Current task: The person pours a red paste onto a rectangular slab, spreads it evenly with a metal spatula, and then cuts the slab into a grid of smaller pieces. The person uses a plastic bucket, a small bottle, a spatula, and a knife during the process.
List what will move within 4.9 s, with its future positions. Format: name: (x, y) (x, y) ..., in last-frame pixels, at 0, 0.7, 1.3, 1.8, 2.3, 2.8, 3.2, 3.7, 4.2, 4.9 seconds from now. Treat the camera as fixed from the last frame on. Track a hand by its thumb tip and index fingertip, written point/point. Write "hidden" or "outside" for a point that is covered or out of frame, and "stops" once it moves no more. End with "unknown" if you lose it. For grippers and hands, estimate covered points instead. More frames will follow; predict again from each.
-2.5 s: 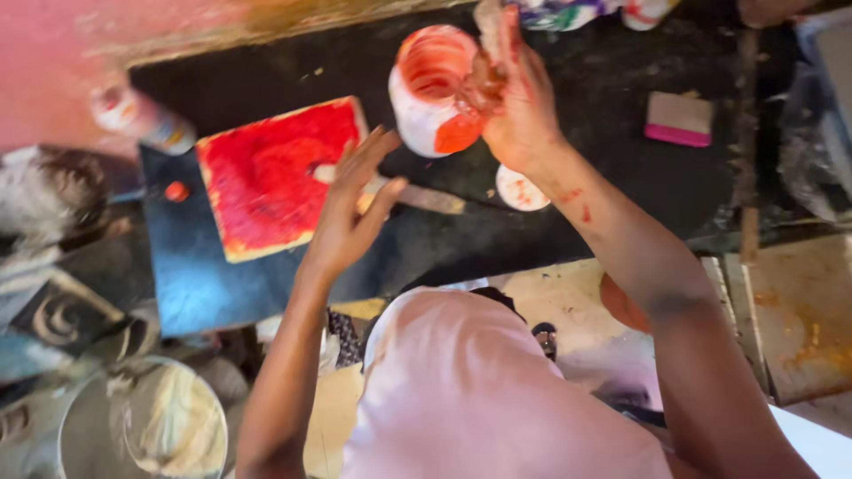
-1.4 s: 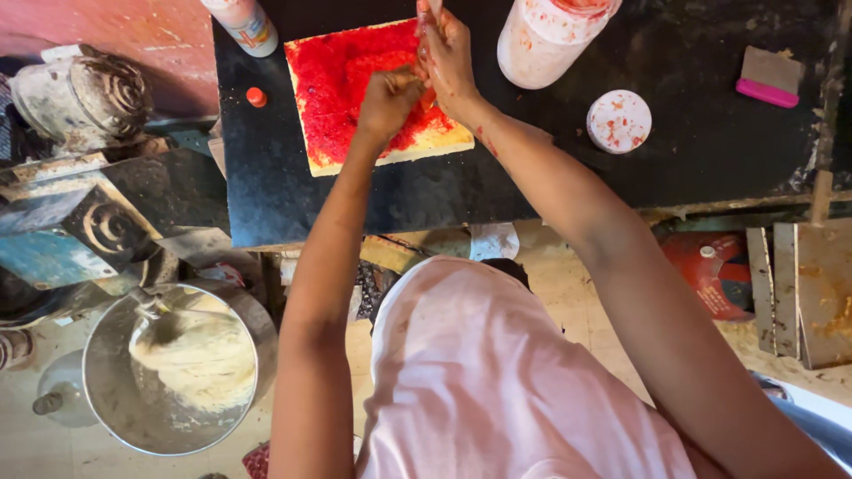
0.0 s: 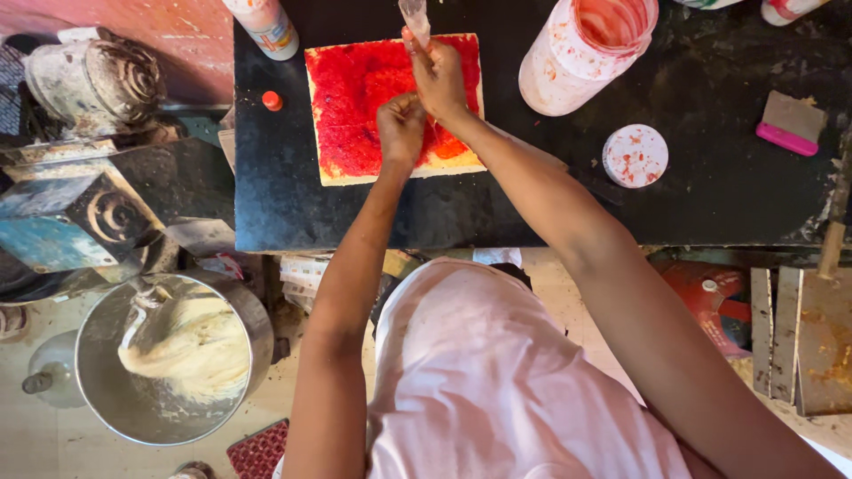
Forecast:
small white plastic bottle: (266, 24) (266, 24) (266, 24) (228, 35) (319, 96) (371, 117) (370, 114) (365, 118) stops
metal spatula with black handle: (539, 154) (539, 154) (539, 154) (494, 151) (527, 184) (542, 190) (546, 196) (553, 198) stops
small paste-smeared plastic bag: (417, 33) (475, 78) (624, 158) (632, 133) stops
left hand: (424, 106)/(431, 103) (434, 84)/(441, 105) (247, 65)/(176, 28) (252, 29)/outside (335, 126)/(314, 69) (372, 152)/(378, 95) (370, 146)/(382, 94) (366, 144)/(379, 98) stops
right hand: (406, 38)/(406, 61) (469, 70)/(469, 64) (598, 136)/(601, 129) (507, 189)/(495, 166) (529, 215)/(528, 181) (544, 224)/(550, 188) (547, 231)/(556, 197) (552, 231)/(562, 195) stops

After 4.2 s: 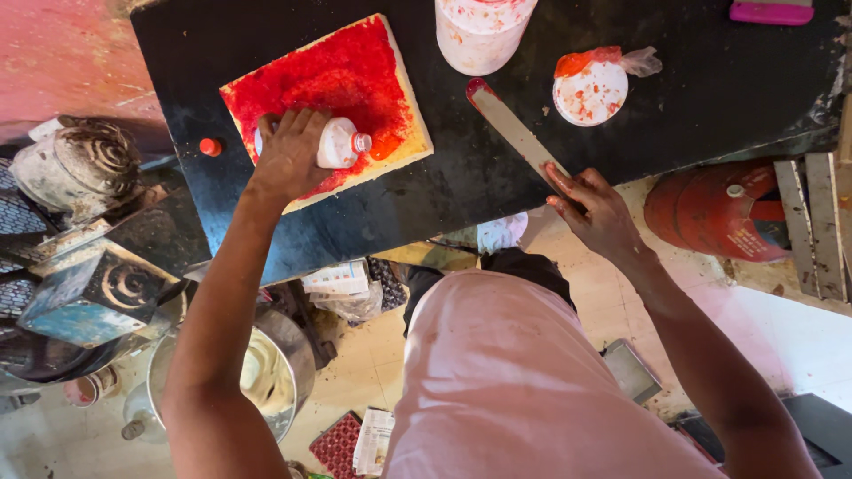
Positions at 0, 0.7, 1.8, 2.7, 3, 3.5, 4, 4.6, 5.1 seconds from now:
small white plastic bottle: (317, 142) (317, 141) (319, 140) (245, 143) (195, 196) (197, 233) (199, 230) (192, 230) (153, 209)
metal spatula with black handle: (543, 162) (542, 163) (542, 166) (479, 162) (447, 209) (428, 240) (396, 242) (427, 209) (414, 191)
left hand: (329, 170)/(327, 116) (326, 171)/(326, 115) (326, 171)/(330, 114) (280, 158)/(229, 116) (233, 203)/(174, 175) (231, 229)/(173, 218) (234, 220)/(160, 227) (254, 244)/(162, 259) (199, 195)/(148, 193)
right hand: (549, 204)/(547, 164) (550, 205)/(551, 165) (548, 208)/(547, 168) (491, 198)/(478, 164) (455, 246)/(448, 208) (433, 280)/(427, 248) (406, 277)/(397, 246) (422, 254)/(420, 221) (407, 229)/(410, 201)

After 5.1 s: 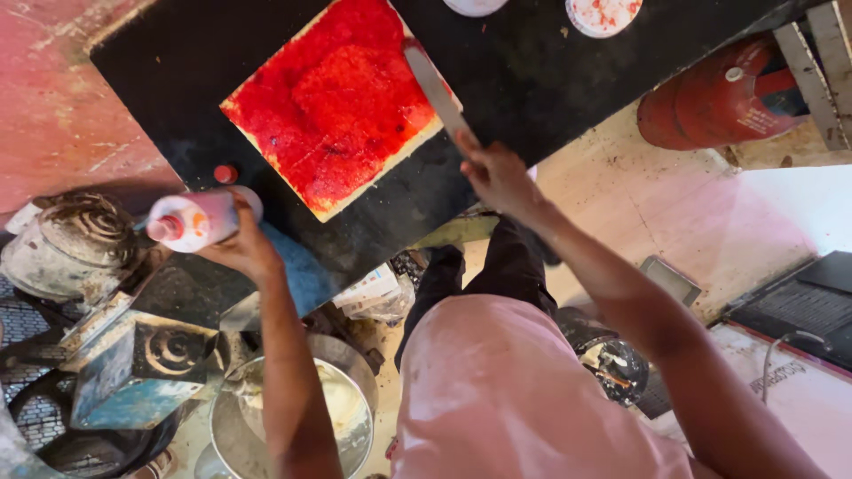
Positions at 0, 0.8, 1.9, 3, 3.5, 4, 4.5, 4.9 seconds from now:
small white plastic bottle: (202, 220) (133, 94) (114, 68) stops
metal spatula with black handle: (459, 130) (458, 183) (430, 154) (385, 128) (399, 101) (380, 55) (421, 49) (407, 38)
left hand: (237, 199)/(185, 211) (173, 95)/(95, 120) (284, 232)/(247, 233) stops
right hand: (463, 172)/(458, 142) (464, 208)/(448, 175) (451, 172)/(425, 155) (388, 138)/(367, 115) (408, 116)/(395, 98) (398, 78)/(381, 55) (412, 71)/(419, 74) (402, 76)/(407, 78)

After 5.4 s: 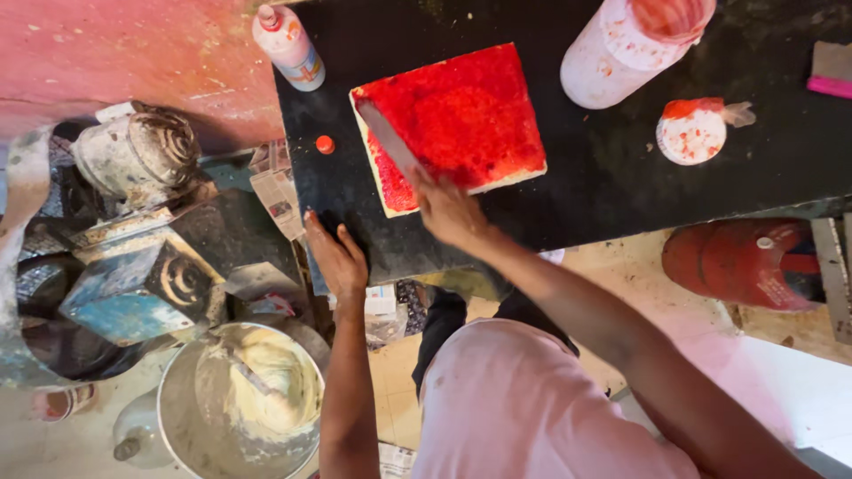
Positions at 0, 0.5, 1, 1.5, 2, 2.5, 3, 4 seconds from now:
metal spatula with black handle: (419, 180) (460, 154) (473, 188) (525, 150) (550, 172) (551, 231) (554, 149) (781, 120)
left hand: (341, 226)/(310, 212) (340, 226)/(310, 212) (337, 221)/(307, 209) (333, 223)/(299, 211) (334, 229)/(302, 217) (339, 226)/(305, 213) (341, 230)/(306, 219) (429, 208)/(388, 201)
right hand: (427, 185)/(417, 159) (460, 172)/(439, 156) (489, 195)/(468, 180) (513, 182)/(505, 160) (533, 200)/(532, 177) (543, 227)/(543, 200) (550, 145)/(544, 140) (767, 158)/(783, 105)

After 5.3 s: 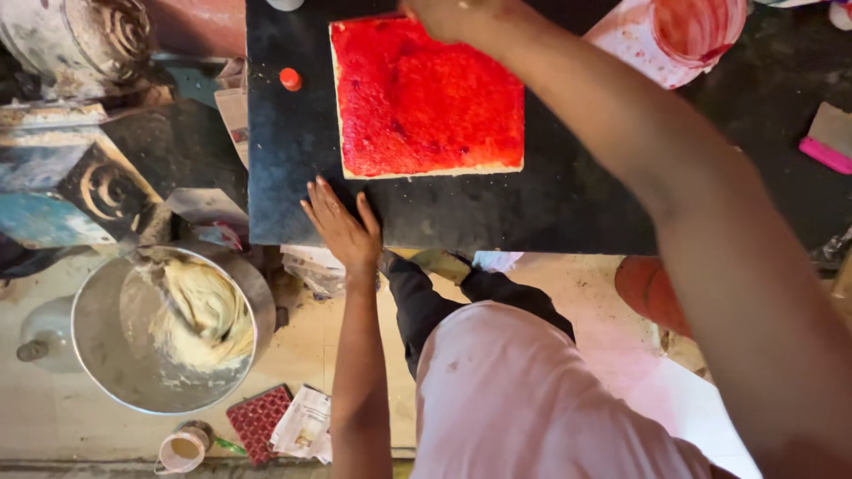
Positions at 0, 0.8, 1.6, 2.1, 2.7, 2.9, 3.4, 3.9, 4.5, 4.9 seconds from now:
metal spatula with black handle: (406, 16) (529, 15) (473, 118) (479, 191) (716, 170) (718, 201) (845, 309) outside (815, 137) (754, 244)
white plastic jar of red paste: (666, 37) (666, 37) (666, 37) (666, 37) (666, 37) (666, 37) (735, 61) (800, 89) (776, 48) (771, 20)
left hand: (359, 195)/(319, 179) (360, 194)/(322, 178) (352, 190)/(322, 169) (333, 187)/(297, 171) (328, 230)/(279, 228) (458, 152)/(407, 122) outside (774, 141)/(793, 100) (740, 96)/(756, 52) (717, 60)/(726, 9)
right hand: (411, 9)/(414, 17) (554, 21)/(540, 16) (450, 134)/(449, 115) (498, 210)/(462, 183) (706, 178)/(677, 161) (742, 240)/(745, 204) (839, 339)/(828, 314) (818, 195)/outside (829, 188)/(817, 156) (778, 248)/(768, 235)

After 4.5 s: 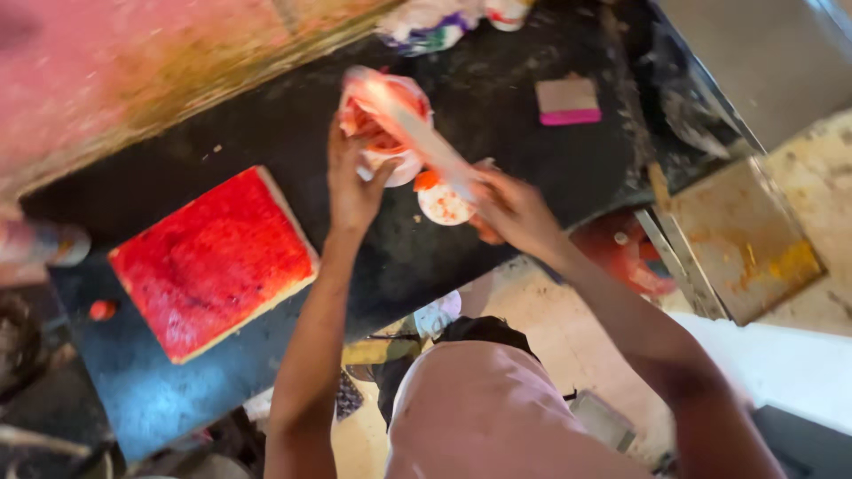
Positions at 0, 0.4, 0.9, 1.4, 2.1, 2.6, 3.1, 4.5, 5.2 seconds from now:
metal spatula with black handle: (453, 165) (512, 239) (574, 160) stops
white plastic jar of red paste: (386, 125) (364, 113) (329, 71) (366, 92) stops
round white jar lid: (445, 200) (445, 200) (445, 200) (445, 200) (354, 63) (402, 20) (366, 82) (362, 26) (362, 26)
small paste-smeared plastic bag: (429, 180) (429, 180) (429, 180) (439, 100) (454, 88) stops
long knife with wooden handle: (632, 109) (632, 109) (632, 109) (632, 109) (632, 109) hidden hidden (639, 142) (635, 190)
left hand: (396, 161)/(372, 136) (365, 147)/(332, 123) (349, 102)/(286, 61) (301, 350)/(251, 339) (236, 379)/(176, 405) (227, 473)/outside (266, 385)/(215, 392) (561, 256)/(556, 263) (500, 296)/(498, 287)
right hand: (476, 197)/(465, 175) (530, 233)/(519, 226) (454, 225)/(444, 160) (437, 122)/(436, 83) (351, 81)/(360, 42) (361, 75)/(357, 21) (389, 94)/(402, 69) (578, 212)/(571, 200) (697, 119)/(699, 113)

